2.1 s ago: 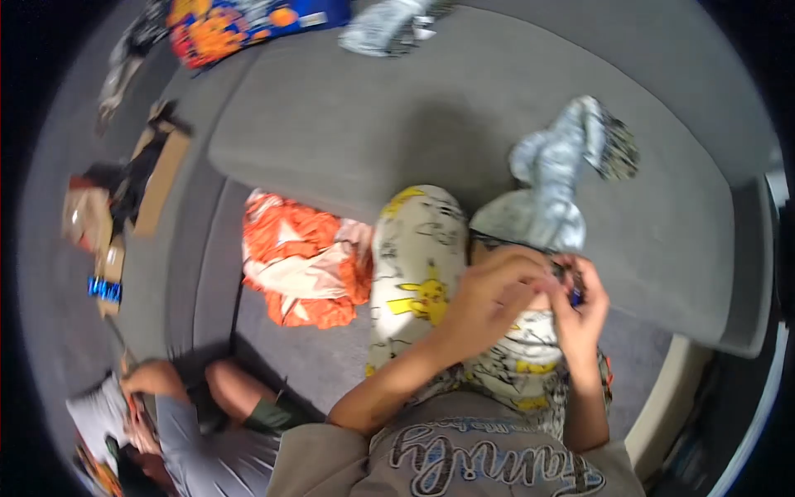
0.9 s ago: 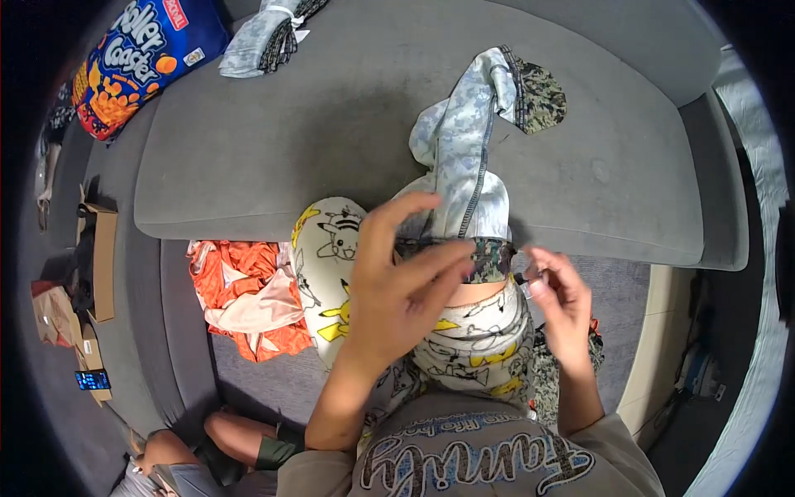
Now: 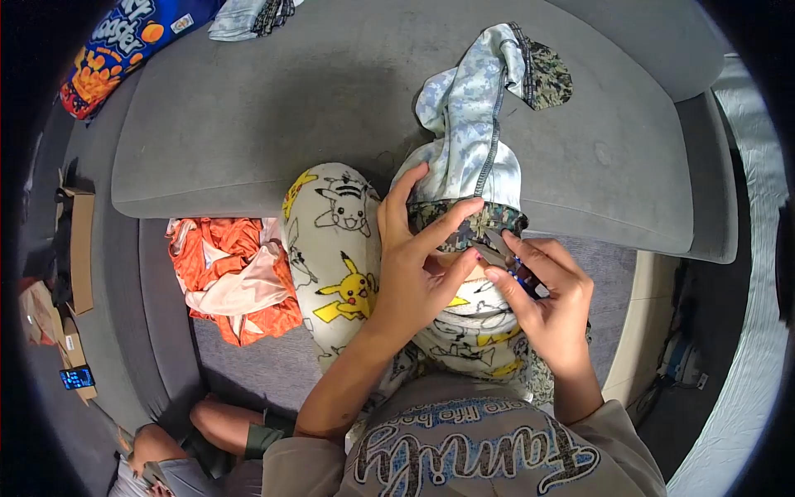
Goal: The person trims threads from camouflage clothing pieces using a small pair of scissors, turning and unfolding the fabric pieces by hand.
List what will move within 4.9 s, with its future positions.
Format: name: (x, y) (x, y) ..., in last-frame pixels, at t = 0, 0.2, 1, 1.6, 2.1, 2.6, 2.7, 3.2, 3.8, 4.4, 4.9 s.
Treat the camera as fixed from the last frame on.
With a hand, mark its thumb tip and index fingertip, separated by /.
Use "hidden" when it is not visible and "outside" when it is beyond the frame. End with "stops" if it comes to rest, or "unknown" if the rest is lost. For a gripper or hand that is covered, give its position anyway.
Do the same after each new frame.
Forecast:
small blue thread scissors: (513, 266) (515, 265) (534, 262) (513, 269) (507, 262) (519, 295) (520, 294) (539, 280) (542, 278) (564, 238) (531, 243)
left hand: (471, 252)/(479, 208) (472, 257)/(476, 207) (477, 253)/(477, 208) (473, 254)/(477, 207) (468, 258)/(478, 207) (456, 263)/(464, 191) (462, 260)/(471, 192) (488, 237)/(482, 183) (495, 230)/(489, 184) (477, 225)/(476, 190) (480, 246)/(478, 233)
right hand: (495, 273)/(510, 237) (495, 271)/(511, 238) (515, 279)/(529, 234) (492, 278)/(512, 247) (485, 276)/(508, 239) (487, 309)/(514, 259) (487, 308)/(515, 258) (510, 294)/(535, 248) (518, 286)/(539, 251) (557, 254)/(554, 225) (540, 214)/(508, 206)

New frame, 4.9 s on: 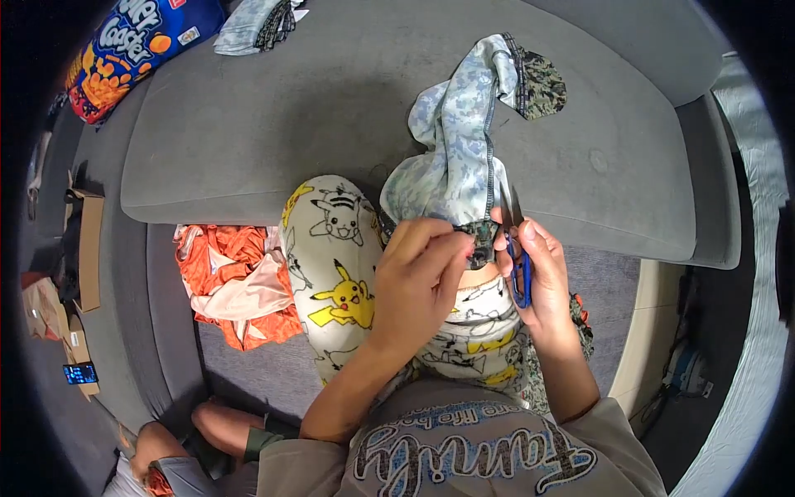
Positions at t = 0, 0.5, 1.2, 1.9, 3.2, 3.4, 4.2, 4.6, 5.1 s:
small blue thread scissors: (517, 251) (511, 252) (508, 254) (507, 277) hidden hidden (482, 314) (479, 311) (488, 319)
camouflage sleeve with pale inside: (465, 149) (463, 151) (462, 154) (452, 158) (448, 160) (447, 160) (436, 163) stops
left hand: (465, 253)/(462, 241) (461, 250)/(466, 231) (428, 254)/(428, 246) (399, 283)/(397, 285) (403, 254)/(404, 250) (410, 255)/(410, 249) (401, 286)/(400, 280) (400, 293)/(399, 292) (338, 264)/(327, 245)
right hand: (524, 222)/(494, 214) (510, 226)/(490, 213) (505, 231)/(488, 215) (504, 256)/(473, 242) unknown

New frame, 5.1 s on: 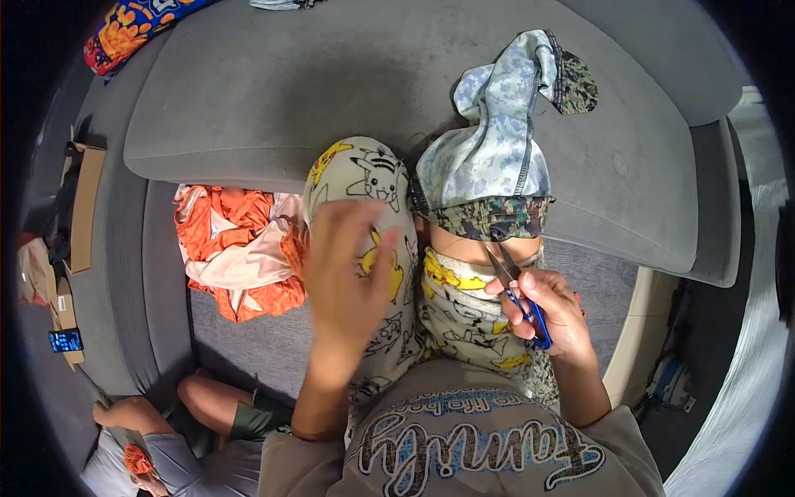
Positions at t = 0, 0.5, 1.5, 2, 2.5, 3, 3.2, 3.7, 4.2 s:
small blue thread scissors: (522, 298) (517, 299) (517, 304) (614, 168) (640, 194) stops
camouflage sleeve with pale inside: (501, 139) (500, 139) (502, 141) (540, 123) (588, 127) (674, 221) (674, 221) (452, 194) (550, 283)
left hand: (381, 225)/(374, 203) (458, 258)/(458, 247) (444, 272)/(448, 262) (488, 235)/(493, 202) (560, 239)/(565, 228) (581, 376)/(576, 360) (589, 349)/(576, 342) (280, 136)/(295, 153) (138, 198)/(165, 210)
right hand: (525, 268)/(489, 288) (520, 268)/(484, 286) (520, 278)/(495, 294) (614, 161)/(622, 161) (567, 271)/(560, 254) (686, 127)/(673, 94) (693, 119)/(671, 87) (441, 283)/(443, 263) (692, 237)/(684, 218)

